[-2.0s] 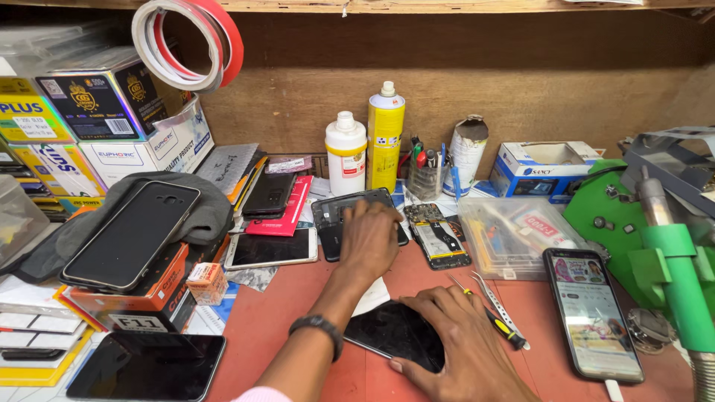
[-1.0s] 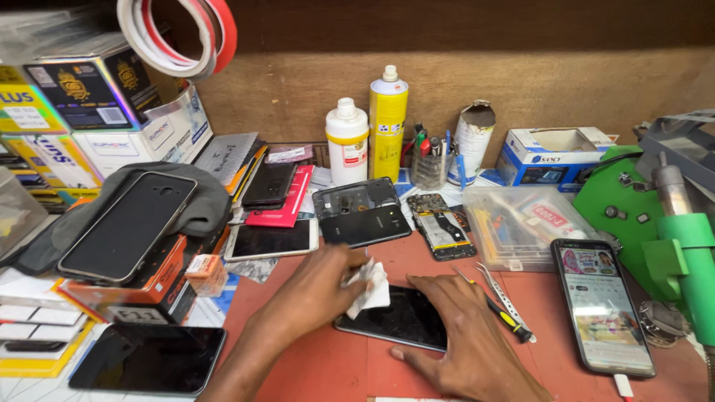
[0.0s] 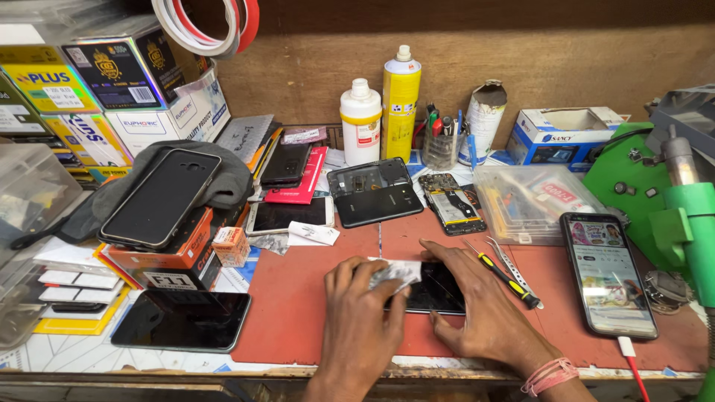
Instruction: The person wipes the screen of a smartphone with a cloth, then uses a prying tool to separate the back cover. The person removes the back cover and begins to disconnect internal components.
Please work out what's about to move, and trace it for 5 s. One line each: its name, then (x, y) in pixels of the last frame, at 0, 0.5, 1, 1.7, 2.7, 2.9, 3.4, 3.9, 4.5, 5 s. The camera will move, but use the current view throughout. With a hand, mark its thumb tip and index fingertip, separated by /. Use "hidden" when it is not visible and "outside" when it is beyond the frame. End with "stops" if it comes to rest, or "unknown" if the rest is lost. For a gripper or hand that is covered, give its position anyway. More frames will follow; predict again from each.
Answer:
smartphone with cracked screen and light blue back: (422, 288) (413, 286) (413, 266) (409, 262) (398, 265) (402, 261) (403, 261) (384, 265) (392, 263) (392, 263)
stained white-grey wiping cloth: (395, 275) (388, 267) (388, 249) (418, 264) (374, 274) (359, 261) (357, 258) (400, 247) (438, 248) (411, 264)
left hand: (404, 293)/(398, 282) (393, 287)/(383, 266) (388, 256)/(384, 239) (399, 281)/(410, 248) (351, 294)/(338, 216) (353, 297)/(336, 216) (349, 296)/(334, 220) (349, 293)/(340, 220) (350, 290)/(340, 217) (348, 292)/(342, 214)
right hand: (434, 319)/(427, 243) (433, 317)/(424, 250) (427, 294)/(422, 225) (415, 293)/(415, 232) (377, 310)/(363, 272) (356, 295)/(351, 261) (359, 290)/(351, 261) (388, 273)/(388, 243) (421, 270)/(431, 237) (399, 291)/(406, 259)

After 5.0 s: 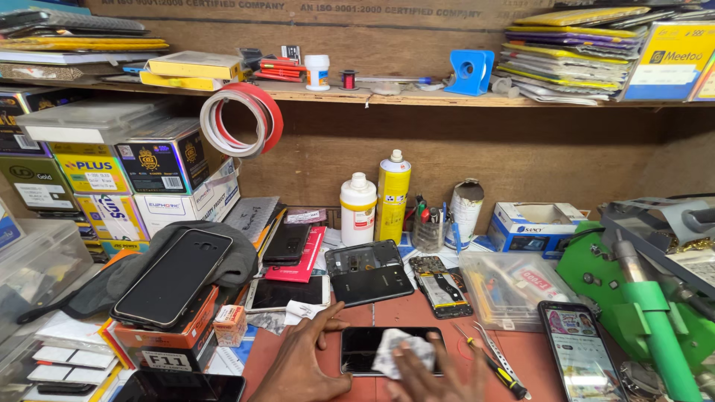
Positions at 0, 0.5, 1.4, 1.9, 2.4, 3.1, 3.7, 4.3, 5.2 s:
stained white-grey wiping cloth: (403, 353) (372, 341) (397, 359) (384, 331) (429, 342) (428, 339) (433, 352) (438, 358) (414, 330)
left hand: (343, 380)/(340, 300) (347, 381)/(338, 300) (345, 381)/(341, 299) (346, 382)/(341, 300) (346, 382)/(340, 299) (350, 383)/(341, 300) (364, 389)/(346, 298) (363, 385)/(344, 294) (358, 388)/(337, 292)
right hand: (392, 381)/(398, 347) (354, 374)/(368, 339) (378, 389)/(389, 354) (359, 355)/(379, 323) (417, 362)/(424, 335) (419, 360)/(423, 333) (429, 379)/(429, 344) (421, 389)/(434, 356) (404, 351)/(408, 327)

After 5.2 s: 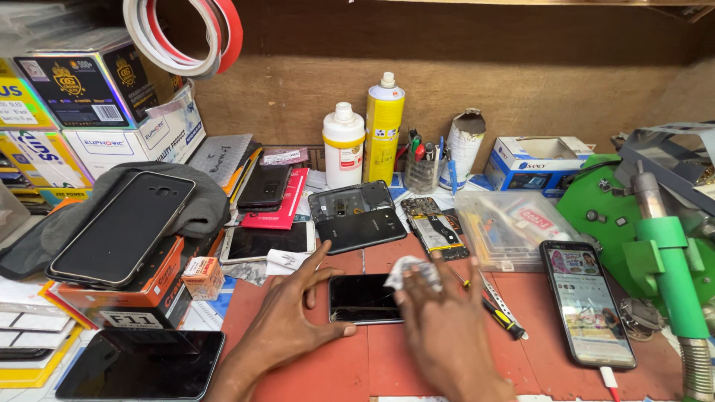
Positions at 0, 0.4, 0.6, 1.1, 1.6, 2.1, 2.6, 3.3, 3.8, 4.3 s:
smartphone with cracked screen and light blue back: (378, 298) (405, 292) (390, 293) (378, 294) (370, 297) (378, 291) (401, 283) (430, 274) (418, 268) (402, 276)
stained white-grey wiping cloth: (412, 275) (338, 283) (350, 303) (373, 310) (293, 272) (291, 277) stops
left hand: (350, 336)/(322, 235) (330, 326)/(315, 234) (339, 330)/(335, 268) (357, 338)/(362, 301) (288, 290)/(297, 253) (336, 296)/(341, 270) (362, 269)/(358, 254) (390, 311)/(390, 275) (400, 345)/(386, 319) (393, 281)/(409, 290)
right hand: (400, 296)/(404, 270) (329, 313)/(334, 287) (354, 334)/(341, 314) (399, 335)/(390, 279) (385, 328)/(394, 285) (402, 323)/(398, 281) (429, 298)/(453, 244) (455, 276)/(433, 269) (404, 296)/(422, 238) (411, 258)/(403, 243)

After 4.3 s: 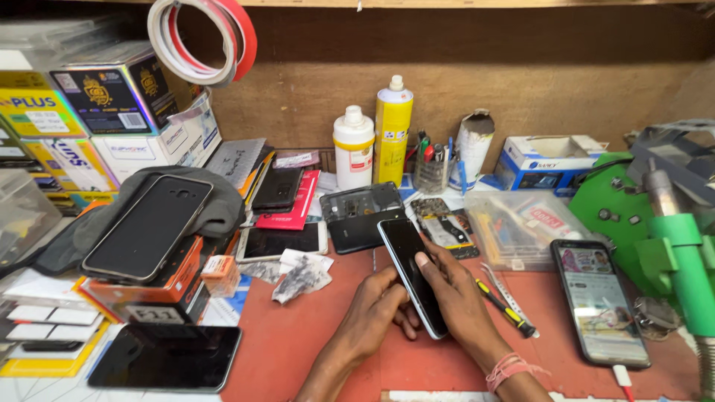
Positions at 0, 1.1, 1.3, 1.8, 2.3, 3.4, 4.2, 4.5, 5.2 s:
smartphone with cracked screen and light blue back: (413, 277) (404, 278) (407, 283) (408, 285) (406, 285) (405, 290) (404, 275) (409, 277) (409, 279)
left hand: (404, 282)/(420, 291) (398, 279)/(409, 264) (396, 281)/(359, 228) (397, 286)/(371, 227) (396, 281)/(372, 228) (376, 272)/(369, 240) (380, 270)/(373, 241) (382, 275)/(380, 234) (377, 274)/(379, 241)
right hand: (422, 260)/(414, 245) (407, 265)/(418, 239) (407, 270)/(415, 247) (407, 271)/(411, 250) (406, 274)/(411, 249) (403, 279)/(409, 250) (393, 306)/(419, 231) (389, 303)/(419, 235) (387, 306)/(418, 239)

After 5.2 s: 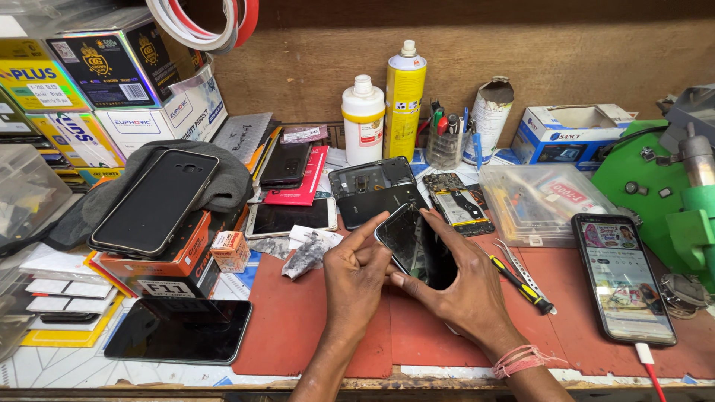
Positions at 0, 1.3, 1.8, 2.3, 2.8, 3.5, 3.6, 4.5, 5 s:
left hand: (385, 248)/(387, 214) (373, 237)/(385, 222) (391, 240)/(400, 232) (378, 236)/(391, 222) (376, 249)/(402, 216) (396, 259)/(398, 217) (397, 258)/(398, 219) (386, 245)/(397, 235) (388, 241)/(384, 225)
right hand: (396, 281)/(428, 212) (395, 288)/(424, 216) (393, 292)/(417, 211) (442, 281)/(430, 229) (450, 281)/(428, 233) (441, 286)/(402, 224) (443, 287)/(401, 225) (443, 292)/(394, 233) (442, 278)/(431, 209)

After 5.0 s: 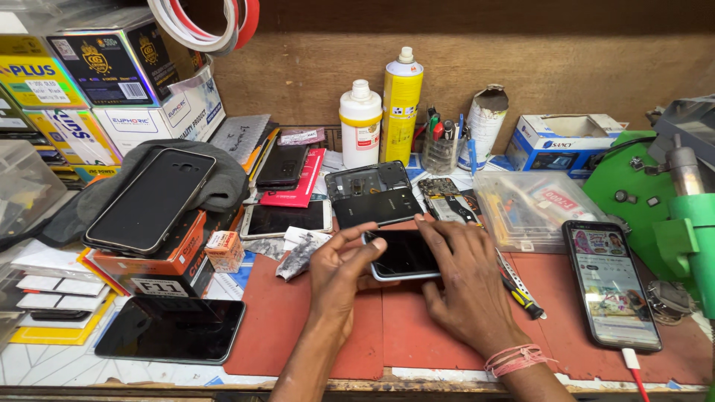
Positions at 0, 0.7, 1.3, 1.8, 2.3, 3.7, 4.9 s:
smartphone with cracked screen and light blue back: (407, 255) (418, 229) (438, 243) (437, 247) (431, 250) (434, 258) (433, 261)
left hand: (379, 244)/(376, 229) (404, 264)/(377, 218) (429, 301)/(418, 248) (419, 285)/(419, 246) (398, 270)/(429, 255) (415, 282)/(429, 272) (416, 275)/(419, 280)
right hand: (432, 281)/(421, 214) (443, 235)/(472, 198) (433, 238)/(474, 199) (436, 221)/(471, 203) (420, 222)/(454, 202) (416, 222)/(447, 200) (411, 231)/(441, 201)

